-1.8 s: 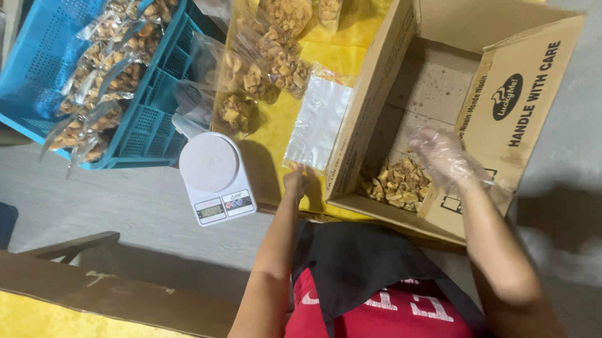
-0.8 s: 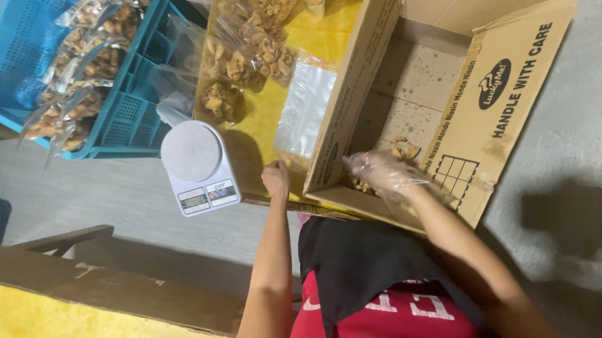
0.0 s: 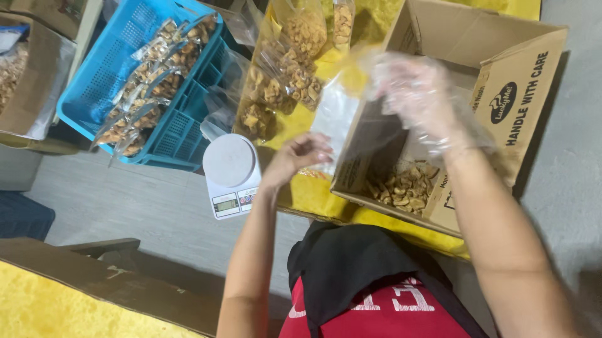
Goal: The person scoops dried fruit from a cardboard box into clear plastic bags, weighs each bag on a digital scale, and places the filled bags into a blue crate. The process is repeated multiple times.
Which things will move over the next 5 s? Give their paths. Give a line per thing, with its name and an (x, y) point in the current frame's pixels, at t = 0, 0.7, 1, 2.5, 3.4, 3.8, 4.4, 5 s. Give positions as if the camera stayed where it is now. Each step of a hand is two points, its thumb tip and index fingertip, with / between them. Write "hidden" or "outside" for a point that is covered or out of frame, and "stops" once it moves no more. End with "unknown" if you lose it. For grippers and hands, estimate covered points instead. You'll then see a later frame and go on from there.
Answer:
clear plastic bag for dried fruit: (350, 108) (396, 130) (390, 156) (400, 129) (411, 128) (428, 128) (429, 123) (417, 110)
left hand: (327, 157)/(330, 139) (355, 139)/(343, 124) (386, 141)/(380, 123) (382, 123)/(396, 108) (395, 120)/(412, 90) (422, 145)/(427, 102) (421, 147)/(423, 100) (403, 126)/(410, 90)
right hand: (382, 83)/(375, 61) (453, 97)/(454, 95) (396, 138)/(394, 138) (368, 197)/(364, 179) (463, 123)/(450, 110) (481, 106)/(486, 87) (483, 101)/(468, 101) (434, 135)/(430, 130)

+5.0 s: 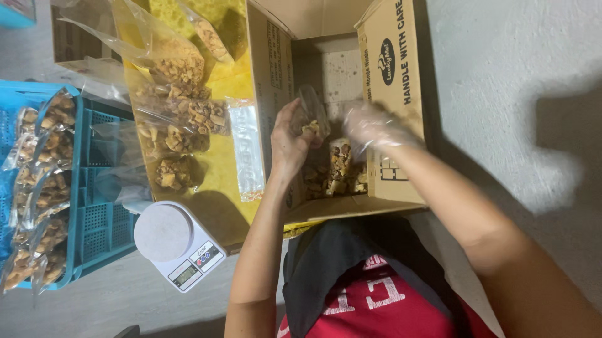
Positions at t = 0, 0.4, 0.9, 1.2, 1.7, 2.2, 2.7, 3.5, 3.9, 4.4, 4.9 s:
clear plastic bag for dried fruit: (311, 117) (305, 115) (319, 108) (315, 111) (328, 112) (329, 80) (316, 78) (308, 91) (309, 105) (204, 148) (182, 216)
left hand: (310, 135)/(298, 98) (311, 140)/(297, 101) (318, 139)/(304, 95) (319, 132)/(302, 97) (330, 129)/(312, 86) (298, 109)/(299, 67) (296, 120)/(302, 67) (312, 120)/(306, 80) (301, 113)/(298, 71) (163, 135)/(165, 99) (145, 276)/(136, 276)
right hand: (347, 122)/(343, 118) (341, 148)/(335, 135) (336, 157)/(329, 148) (345, 147)/(342, 135) (317, 91)/(312, 81) (365, 84)/(366, 75) (300, 157)/(297, 146) (333, 116)/(328, 114) (326, 58)/(315, 49) (266, 116)/(258, 111) (211, 176)/(206, 173)

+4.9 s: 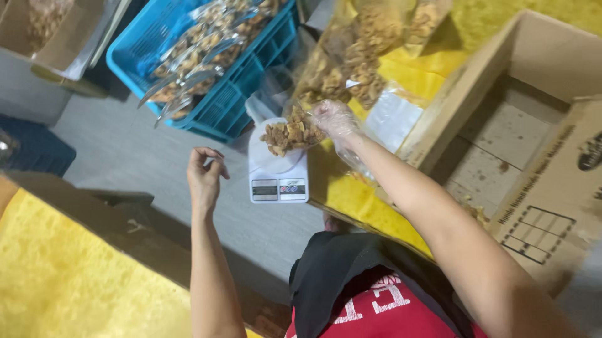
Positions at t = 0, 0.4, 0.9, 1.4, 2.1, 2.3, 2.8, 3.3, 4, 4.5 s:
clear plastic bag for dried fruit: (290, 134) (266, 147) (266, 147) (266, 147) (305, 87) (304, 89) (322, 106) stops
clear plastic bag for dried fruit: hidden hidden hidden hidden hidden hidden (362, 124) (362, 124) (348, 134) (373, 98)
left hand: (219, 159)/(214, 154) (227, 186)/(212, 175) (208, 199)/(200, 198) (222, 191)/(222, 182) (282, 98)/(299, 70) (281, 87)/(295, 70) (321, 154)/(323, 154) (341, 166)/(338, 166) (319, 155)/(322, 158) (389, 119)/(360, 78)
right hand: (314, 121)/(312, 115) (314, 121)/(313, 122) (412, 69)/(419, 56) (565, 84)/(563, 78) (500, 130)/(501, 124) (494, 136)/(496, 126) (467, 142)/(457, 140) (449, 154)/(441, 153) (460, 131)/(466, 124) (399, 135)/(388, 123)

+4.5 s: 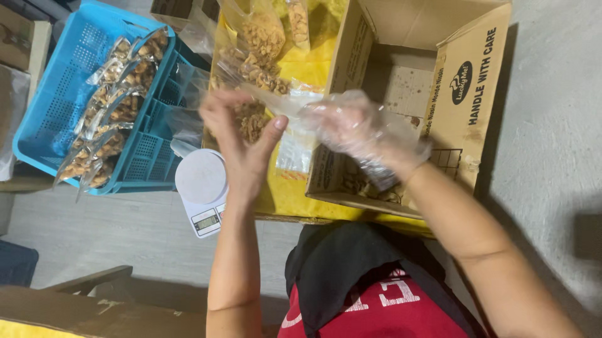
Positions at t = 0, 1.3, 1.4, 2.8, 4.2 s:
clear plastic bag for dried fruit: (282, 105) (352, 142) (356, 139) (367, 115) (378, 118)
left hand: (286, 120)/(249, 95) (359, 131)/(346, 116) (358, 131)/(350, 114) (350, 113)/(359, 79) (365, 115)/(367, 89)
right hand: (304, 130)/(294, 123) (374, 118)/(371, 120) (364, 130)/(364, 128) (396, 99)/(391, 75) (344, 196)/(341, 180)

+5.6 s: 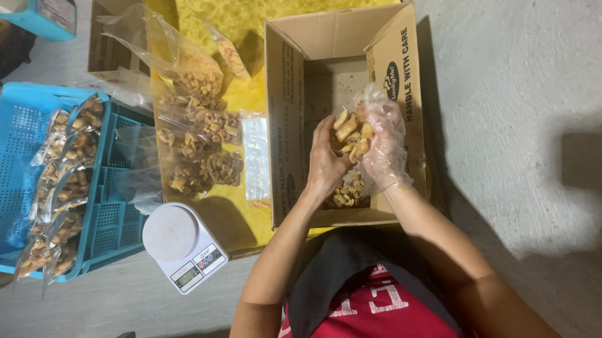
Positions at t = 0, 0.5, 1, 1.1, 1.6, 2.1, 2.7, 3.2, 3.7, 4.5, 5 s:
clear plastic bag for dried fruit: (345, 139) (341, 136) (322, 128) (321, 131) (328, 127) (330, 131) (332, 136) (332, 129) (336, 130) (260, 155) (201, 219)
left hand: (356, 154)/(333, 114) (348, 156)/(334, 113) (316, 145)/(316, 114) (318, 142)/(325, 110) (316, 152)/(325, 107) (331, 149)/(340, 105) (343, 152)/(331, 114) (340, 143)/(330, 106) (327, 132)/(337, 108) (203, 186)/(220, 162) (174, 269)/(170, 258)
right hand: (374, 113)/(375, 97) (368, 111)/(358, 92) (345, 123)/(346, 120) (324, 156)/(322, 149) (316, 162)/(311, 156) (313, 172)/(311, 167) (349, 111)/(358, 94) (359, 102)/(343, 99) (421, 67)/(419, 52) (293, 120)/(271, 132) (201, 184)/(199, 187)

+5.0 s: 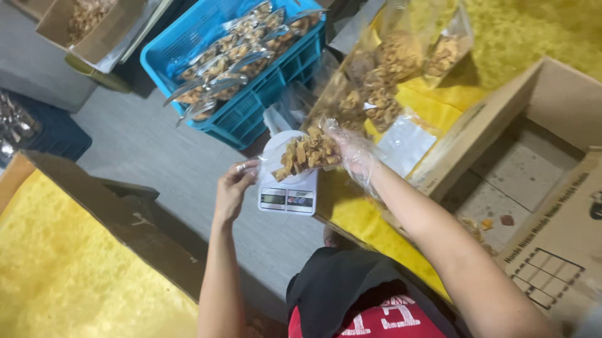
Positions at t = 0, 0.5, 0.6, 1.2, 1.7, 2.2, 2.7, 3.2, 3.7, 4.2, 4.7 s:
clear plastic bag for dried fruit: (303, 155) (296, 165) (296, 165) (298, 162) (301, 166) (305, 143) (310, 149) (288, 156) (278, 147) stops
few dried fruit pieces: hidden hidden hidden hidden (271, 193) (286, 134) (261, 145) (241, 186) (232, 160) (358, 138) hidden
left hand: (253, 175)/(257, 164) (252, 191)/(254, 184) (249, 190)/(252, 183) (259, 188)/(264, 178) (277, 199)/(274, 186) (289, 148)/(293, 127) (265, 156)/(268, 138) (249, 189)/(246, 178) (238, 166)/(235, 146) (299, 152)/(297, 118) (253, 178)/(257, 172)
right hand: (327, 129)/(320, 130) (340, 140)/(340, 140) (344, 137)/(344, 138) (336, 140)/(335, 139) (333, 148)/(332, 148) (333, 145)/(325, 144) (336, 133)/(319, 145) (323, 127)/(321, 134) (350, 113)/(349, 107) (365, 116)/(348, 111) (338, 132)/(339, 142)

